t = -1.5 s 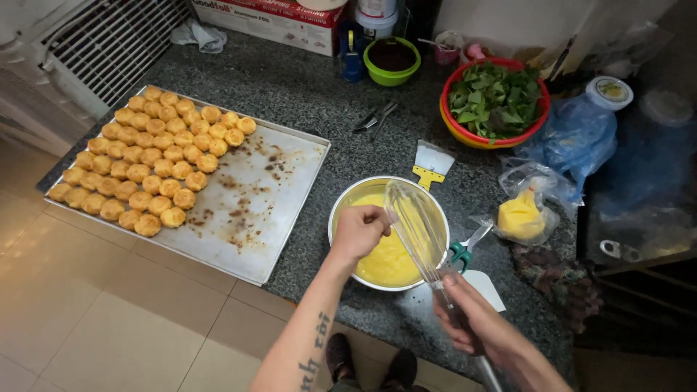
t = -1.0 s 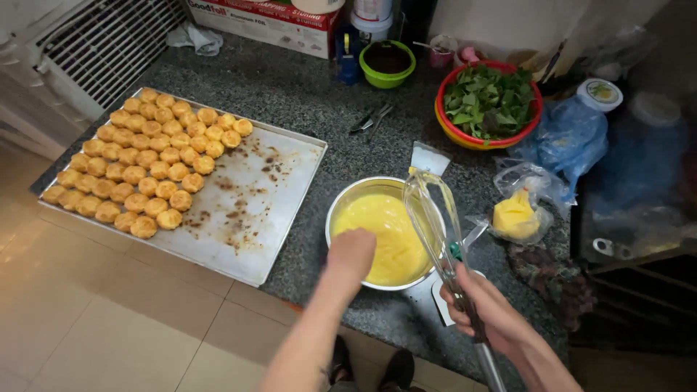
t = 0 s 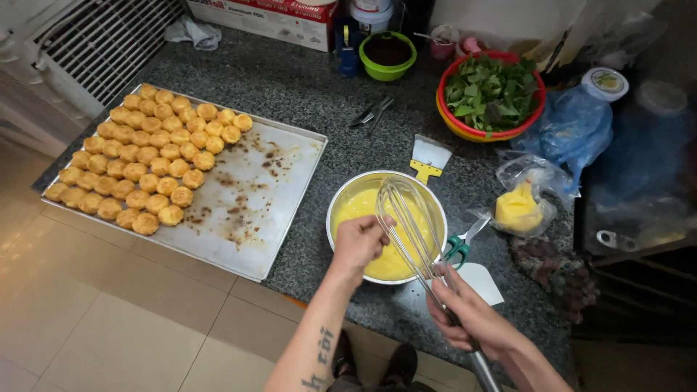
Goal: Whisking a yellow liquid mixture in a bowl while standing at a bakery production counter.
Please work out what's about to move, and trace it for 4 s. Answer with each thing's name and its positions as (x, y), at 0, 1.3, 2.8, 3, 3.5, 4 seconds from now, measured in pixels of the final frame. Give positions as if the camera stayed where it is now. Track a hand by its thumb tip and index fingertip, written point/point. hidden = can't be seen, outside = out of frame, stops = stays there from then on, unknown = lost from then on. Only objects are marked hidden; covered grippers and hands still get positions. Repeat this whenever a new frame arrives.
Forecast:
metal balloon whisk: (433, 281) (436, 270) (433, 277) (438, 280) (467, 272) (437, 264)
left hand: (392, 220)/(394, 225) (398, 244)/(412, 236) (386, 235)/(396, 232) (383, 211)/(389, 216) (369, 232)/(368, 235) (421, 236)/(420, 256)
right hand: (431, 284)/(420, 277) (429, 267)/(425, 275) (438, 267)/(413, 283) (446, 271)/(420, 295) (467, 263)/(438, 271) (440, 255)/(432, 276)

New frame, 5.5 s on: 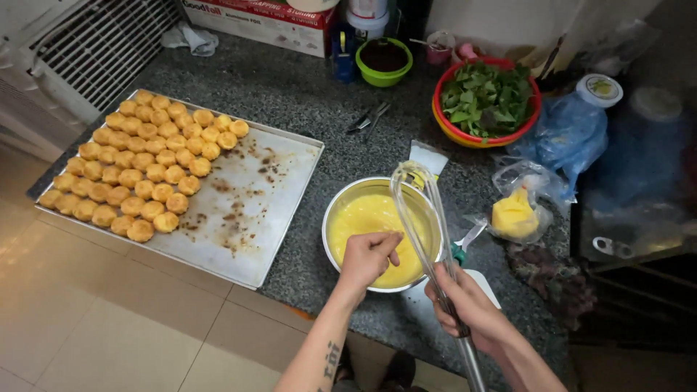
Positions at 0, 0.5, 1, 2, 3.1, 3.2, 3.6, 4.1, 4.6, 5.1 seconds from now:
metal balloon whisk: (441, 272) (426, 283) (480, 286) (430, 276) (493, 277) (492, 274) (485, 275) (483, 276) (479, 276) (477, 280)
left hand: (400, 235)/(399, 261) (379, 231)/(393, 225) (378, 184)/(388, 193) (408, 247)/(413, 262) (373, 228)/(374, 239) (378, 222)/(382, 235) (377, 230)/(387, 206) (374, 210)/(392, 233) (393, 218)/(387, 227) (384, 219)/(381, 248)
right hand: (435, 266)/(433, 279) (430, 285)/(416, 295) (494, 280)/(462, 302) (421, 267)/(423, 290) (489, 270)/(482, 287) (489, 270)/(483, 288) (482, 268)/(474, 282) (479, 271)/(463, 278) stops

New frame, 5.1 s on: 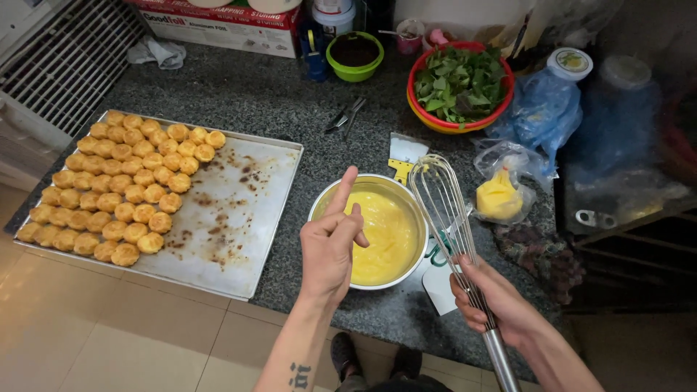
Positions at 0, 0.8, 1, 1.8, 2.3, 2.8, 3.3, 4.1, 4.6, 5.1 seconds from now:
metal balloon whisk: (463, 266) (457, 270) (455, 269) (455, 272) (457, 267) (456, 272) (458, 271) (462, 266) (461, 246) (471, 199)
left hand: (360, 217)/(359, 247) (319, 262)/(287, 208) (309, 243)/(300, 214) (298, 267)/(325, 266) (251, 266)/(273, 293) (336, 273)/(351, 249) (314, 295)/(332, 277) (300, 285)/(333, 243) (294, 258)/(285, 240) (321, 253)/(325, 263)
right hand: (460, 258)/(449, 265) (451, 263)/(443, 272) (452, 265)/(442, 272) (449, 266)/(440, 274) (452, 263)/(445, 273) (449, 265)/(443, 275) (452, 263)/(443, 270) (454, 259)/(445, 266) (449, 256)/(461, 240) (432, 209)/(460, 196)

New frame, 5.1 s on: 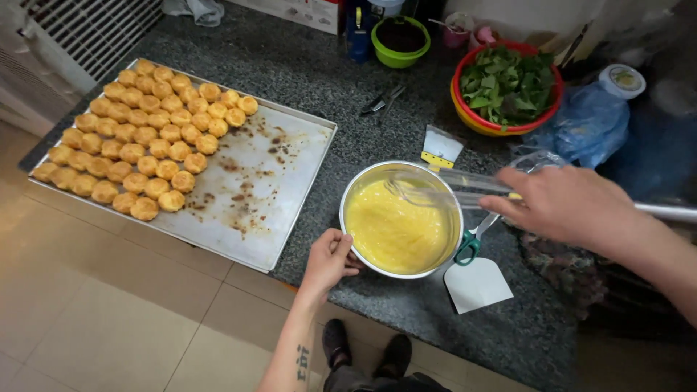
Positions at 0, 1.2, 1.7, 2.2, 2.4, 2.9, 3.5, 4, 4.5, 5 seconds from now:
metal balloon whisk: (523, 199) (521, 199) (516, 191) (517, 191) (528, 203) (513, 196) (520, 197) (537, 195) (546, 241) (523, 260)
left hand: (350, 235)/(353, 246) (348, 228)/(347, 239) (348, 225)/(345, 240) (348, 226)/(344, 240) (349, 226)/(345, 239) (349, 225)/(342, 239) (351, 224)/(343, 237) stops
right hand: (482, 205)/(509, 196) (496, 216)/(503, 183) (489, 216)/(479, 166) (504, 216)/(480, 163) (512, 220)/(487, 174) (521, 217)/(491, 186) (535, 216)/(498, 199) (503, 219)/(499, 162) (529, 255)/(542, 225) (512, 263)/(520, 274)

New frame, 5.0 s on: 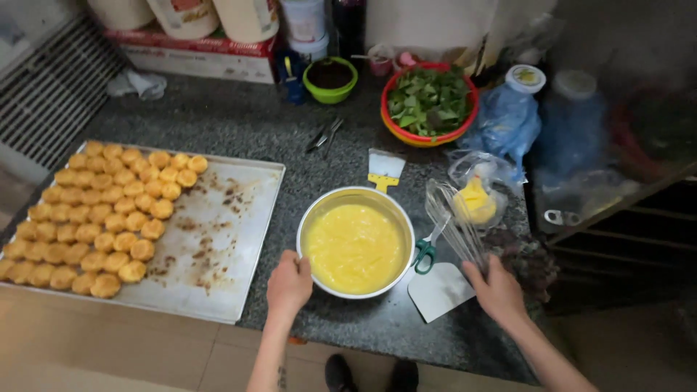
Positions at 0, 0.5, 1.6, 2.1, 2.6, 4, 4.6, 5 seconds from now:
metal balloon whisk: (476, 259) (454, 243) (443, 245) stops
left hand: (304, 259)/(300, 270) (291, 278)/(278, 275) (304, 345)/(282, 331) outside outside outside outside outside/(208, 366)
right hand: (466, 264)/(478, 273) (444, 242)/(457, 244) (430, 245)/(456, 228) (412, 357)/(406, 330) (415, 358)/(410, 332) (420, 354)/(414, 327) (413, 349)/(408, 326) (409, 347)/(406, 326)

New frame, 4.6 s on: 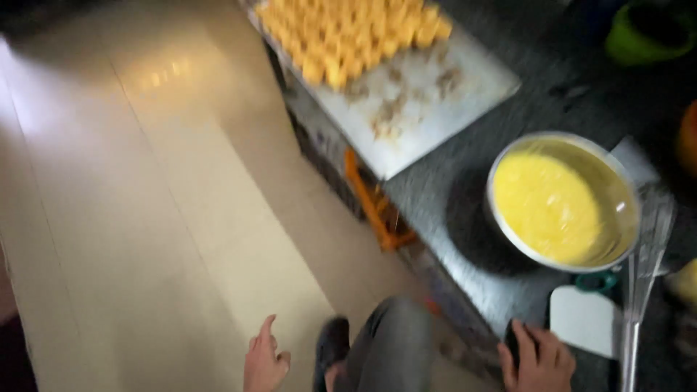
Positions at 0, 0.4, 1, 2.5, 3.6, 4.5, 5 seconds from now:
left hand: (284, 354)/(275, 315) (382, 221)/(367, 183) (532, 131)/(578, 154) (537, 81)/(600, 110) outside outside outside
right hand: (502, 340)/(517, 320) (495, 335)/(507, 319) (559, 297)/(559, 288) outside outside outside outside

